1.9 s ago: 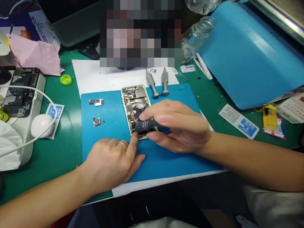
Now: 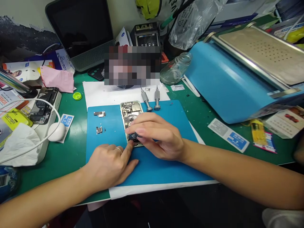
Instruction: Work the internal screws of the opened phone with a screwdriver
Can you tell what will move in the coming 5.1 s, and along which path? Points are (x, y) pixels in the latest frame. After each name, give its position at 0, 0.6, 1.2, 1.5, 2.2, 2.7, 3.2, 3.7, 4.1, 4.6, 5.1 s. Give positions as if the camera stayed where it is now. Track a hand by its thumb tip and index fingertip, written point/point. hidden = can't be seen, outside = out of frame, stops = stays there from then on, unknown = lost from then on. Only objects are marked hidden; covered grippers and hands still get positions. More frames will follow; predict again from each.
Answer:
dark gray precision screwdriver: (133, 136) (134, 141) (133, 139) (136, 138) (134, 137) hidden (167, 93) (163, 101) (161, 105) (157, 105) (146, 97)
left hand: (137, 159)/(131, 144) (137, 160)/(131, 145) (138, 163)/(134, 146) (138, 161)/(133, 148) (138, 162)/(133, 150) (139, 163)/(136, 146) stops
right hand: (140, 139)/(135, 136) (139, 139)/(135, 138) (138, 139)/(135, 134) (138, 141)/(134, 137) (136, 141)/(133, 136) (145, 135)/(164, 128) (173, 84)/(159, 83) (155, 95)/(149, 98) (149, 100)/(147, 103) (156, 99)/(155, 97) (156, 102)/(154, 102)

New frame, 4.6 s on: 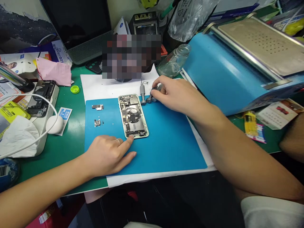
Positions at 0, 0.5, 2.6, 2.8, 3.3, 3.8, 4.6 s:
dark gray precision screwdriver: (153, 95) (142, 87) stops
silver-gray precision screwdriver: (153, 89) (154, 89) (165, 70) (158, 74) (159, 71) (127, 110) (131, 103)
right hand: (153, 92)/(153, 91) (153, 95)/(151, 95) (157, 75)/(170, 58) (152, 79)/(165, 61) (152, 81)/(160, 61) (128, 114)/(136, 104) (132, 108)/(140, 94)

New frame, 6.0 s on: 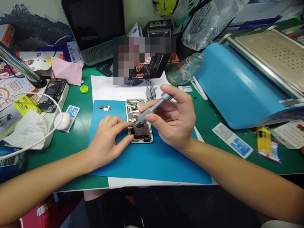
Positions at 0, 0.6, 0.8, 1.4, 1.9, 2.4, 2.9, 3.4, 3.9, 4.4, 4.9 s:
left hand: (132, 136)/(134, 125) (131, 134)/(135, 131) (131, 133)/(135, 131) (132, 134)/(133, 134) (131, 134)/(132, 135) (131, 134)/(133, 134) (131, 134)/(133, 135) (131, 135)/(133, 134) (132, 135)/(133, 135) (132, 135)/(133, 135) (134, 137)/(133, 130)
right hand: (145, 119)/(160, 90) (145, 119)/(157, 93) (144, 120)/(157, 93) (143, 122)/(156, 94) (144, 123)/(155, 96) (143, 124)/(156, 97) (143, 125)/(158, 99) (144, 125)/(162, 96) (144, 124)/(161, 96) (144, 125)/(161, 95) (149, 119)/(167, 88)

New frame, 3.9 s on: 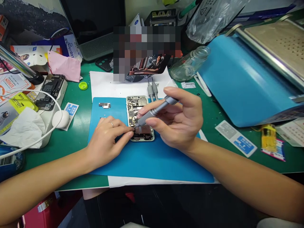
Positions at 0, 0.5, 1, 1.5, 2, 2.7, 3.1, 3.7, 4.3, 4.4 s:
silver-gray precision screwdriver: (154, 111) (155, 110) (159, 107) (159, 117) (151, 128) (148, 131) (147, 131) (144, 133) stops
left hand: (132, 134)/(134, 133) (132, 133)/(134, 133) (134, 136)/(134, 128) (134, 141)/(124, 141) stops
right hand: (146, 122)/(165, 91) (145, 123)/(165, 90) (151, 117)/(172, 82) (151, 126)/(175, 103) (144, 137)/(153, 120) (143, 139)/(148, 124) (143, 138)/(145, 124) (143, 138)/(141, 129) (146, 138)/(142, 126) (146, 138)/(142, 125)

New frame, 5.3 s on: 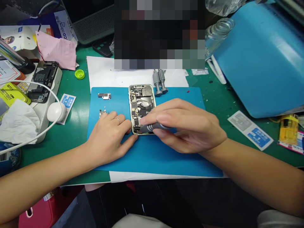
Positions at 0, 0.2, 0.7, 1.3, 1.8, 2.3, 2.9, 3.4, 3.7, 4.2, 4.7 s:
right hand: (153, 129)/(150, 124) (151, 130)/(147, 125) (148, 133)/(147, 129) (147, 131)/(146, 126) (148, 134)/(144, 130) (148, 134)/(147, 128) (149, 133)/(146, 125) (148, 132)/(143, 124) (146, 133)/(145, 123) (146, 131)/(142, 118) (147, 133)/(143, 118)

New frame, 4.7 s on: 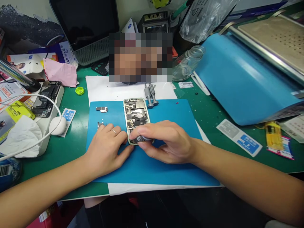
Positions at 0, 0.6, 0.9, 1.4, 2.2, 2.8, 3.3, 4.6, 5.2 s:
silver-gray precision screwdriver: (141, 138) (141, 137) (141, 137) (141, 138) (140, 139) (159, 119) (157, 95) stops
left hand: (132, 144)/(124, 145) (132, 144)/(124, 145) (132, 145)/(124, 144) (132, 144)/(125, 143) (132, 145)/(126, 143) (133, 146)/(124, 146) (137, 158)/(137, 152) (137, 158)/(136, 153) (137, 158)/(135, 153)
right hand: (141, 144)/(134, 132) (140, 143)/(131, 132) (140, 144)/(134, 135) (140, 143)/(134, 137) (140, 143)/(133, 136) (150, 127)/(172, 103) (162, 91)/(147, 93) (165, 93)/(156, 97) (157, 106)/(152, 104)

